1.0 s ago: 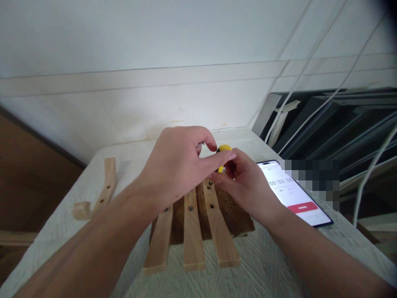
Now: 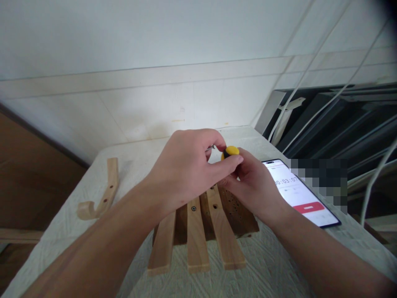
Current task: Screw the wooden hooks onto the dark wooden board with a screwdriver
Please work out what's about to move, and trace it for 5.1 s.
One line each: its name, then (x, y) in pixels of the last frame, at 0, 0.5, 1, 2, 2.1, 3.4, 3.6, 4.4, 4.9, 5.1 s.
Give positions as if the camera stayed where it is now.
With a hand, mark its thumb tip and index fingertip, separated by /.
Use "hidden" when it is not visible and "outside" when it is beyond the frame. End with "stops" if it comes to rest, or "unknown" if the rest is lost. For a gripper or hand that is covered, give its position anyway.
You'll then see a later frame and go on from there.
yellow and black screwdriver: (229, 157) (221, 155) (221, 155) (223, 155) (232, 158) (240, 162) (233, 168) (233, 163) (238, 162) (239, 159)
small dark screw: (212, 187) (212, 186) (212, 188) (212, 189) (218, 195) stops
left hand: (234, 155)/(225, 156) (229, 154)/(228, 160) (226, 153)/(221, 160) (227, 152)/(226, 154) (222, 143)/(224, 146) (173, 155)/(187, 152) (118, 166)/(129, 174) unknown
right hand: (215, 173)/(223, 168) (215, 175)/(215, 168) (218, 175)/(216, 169) (220, 174)/(216, 166) (226, 170)/(224, 162) (230, 163)/(234, 168) (226, 170)/(225, 169) (225, 168)/(228, 171) (227, 167)/(232, 172) (228, 164)/(233, 169)

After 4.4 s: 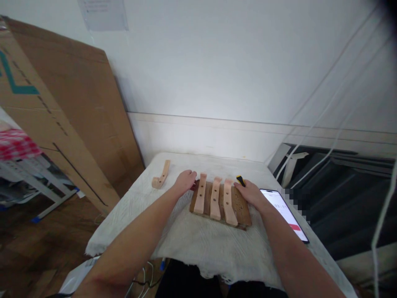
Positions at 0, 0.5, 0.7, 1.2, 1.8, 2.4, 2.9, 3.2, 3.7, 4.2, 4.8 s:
yellow and black screwdriver: (241, 181) (245, 181) (246, 180) (241, 181) (236, 182) (231, 194) (237, 192) (232, 196) (228, 199) (230, 193) (231, 191)
right hand: (235, 182)/(237, 187) (236, 182)/(240, 187) (238, 181)/(241, 186) (236, 180)/(238, 184) (233, 183)/(233, 184) (222, 194)/(218, 189) (231, 194)/(228, 195) (231, 200)/(226, 201) (230, 202)/(223, 201) (225, 196)/(227, 200) (225, 193)/(226, 196)

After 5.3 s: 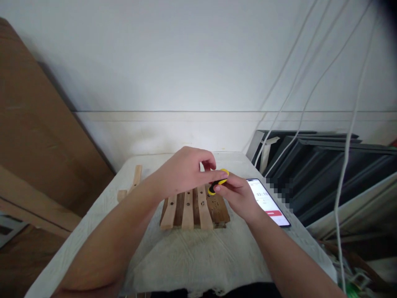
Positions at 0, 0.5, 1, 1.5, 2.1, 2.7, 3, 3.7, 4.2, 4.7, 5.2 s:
yellow and black screwdriver: (217, 183) (209, 188) (210, 188) (209, 186) (207, 184) (207, 182) (206, 182) (207, 180) (209, 181) (206, 180) (207, 184)
left hand: (224, 172)/(214, 170) (225, 180)/(208, 177) (224, 179)/(210, 178) (222, 179)/(207, 178) (214, 181)/(210, 176) (210, 175)/(210, 173) (214, 176)/(215, 177) (210, 179)/(207, 179) (207, 182)/(207, 182) (216, 180)/(208, 176) (215, 180)/(211, 182)
right hand: (213, 186)/(210, 187) (206, 193)/(203, 190) (206, 191)/(203, 188) (205, 192)/(202, 189) (209, 190)/(206, 186) (206, 189)/(204, 187) (204, 191)/(204, 183) stops

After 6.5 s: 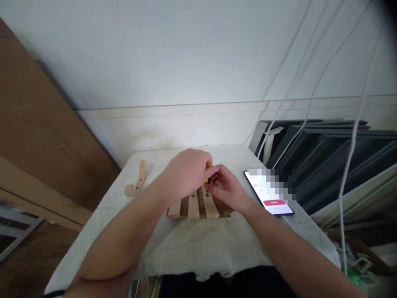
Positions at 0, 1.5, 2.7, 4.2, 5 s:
yellow and black screwdriver: (208, 174) (211, 170) (218, 173) hidden (217, 173)

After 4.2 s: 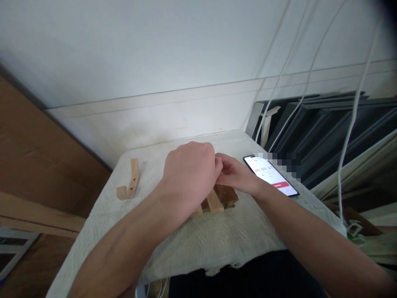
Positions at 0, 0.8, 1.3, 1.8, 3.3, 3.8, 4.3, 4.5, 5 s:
yellow and black screwdriver: hidden (217, 162) (217, 162) (218, 162) hidden hidden hidden hidden (218, 150)
left hand: (216, 158)/(206, 161) (220, 158)/(207, 164) (227, 162)/(218, 166) (218, 161)/(212, 166) unknown
right hand: (209, 180)/(211, 172) (208, 180)/(209, 176) (211, 179)/(212, 177) (210, 178)/(211, 176) (203, 183)/(206, 178) (206, 181)/(212, 177) (207, 180)/(209, 173) (211, 178)/(206, 175) (210, 166)/(206, 165)

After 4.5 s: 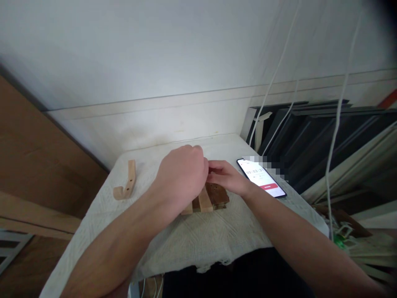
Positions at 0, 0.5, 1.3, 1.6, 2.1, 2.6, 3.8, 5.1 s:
yellow and black screwdriver: hidden (210, 153) (213, 159) (212, 158) (215, 159) (214, 157) (218, 150) (211, 154)
light wooden hook: (129, 185) (129, 185) (129, 185) (129, 185) (129, 185) (129, 185) (130, 178) (162, 152)
left hand: (203, 157)/(198, 163) (208, 151)/(209, 137) (158, 169)/(160, 165) (162, 169)/(164, 169) (160, 169)/(163, 180) (160, 170)/(164, 173) (128, 175)/(112, 177) (166, 172)/(166, 159)
right hand: (202, 179)/(198, 176) (202, 168)/(199, 167) (211, 161)/(211, 161) (212, 161)/(213, 155) (213, 165)/(213, 168) (212, 160)/(212, 161) (212, 157)/(211, 154) (207, 160)/(206, 160)

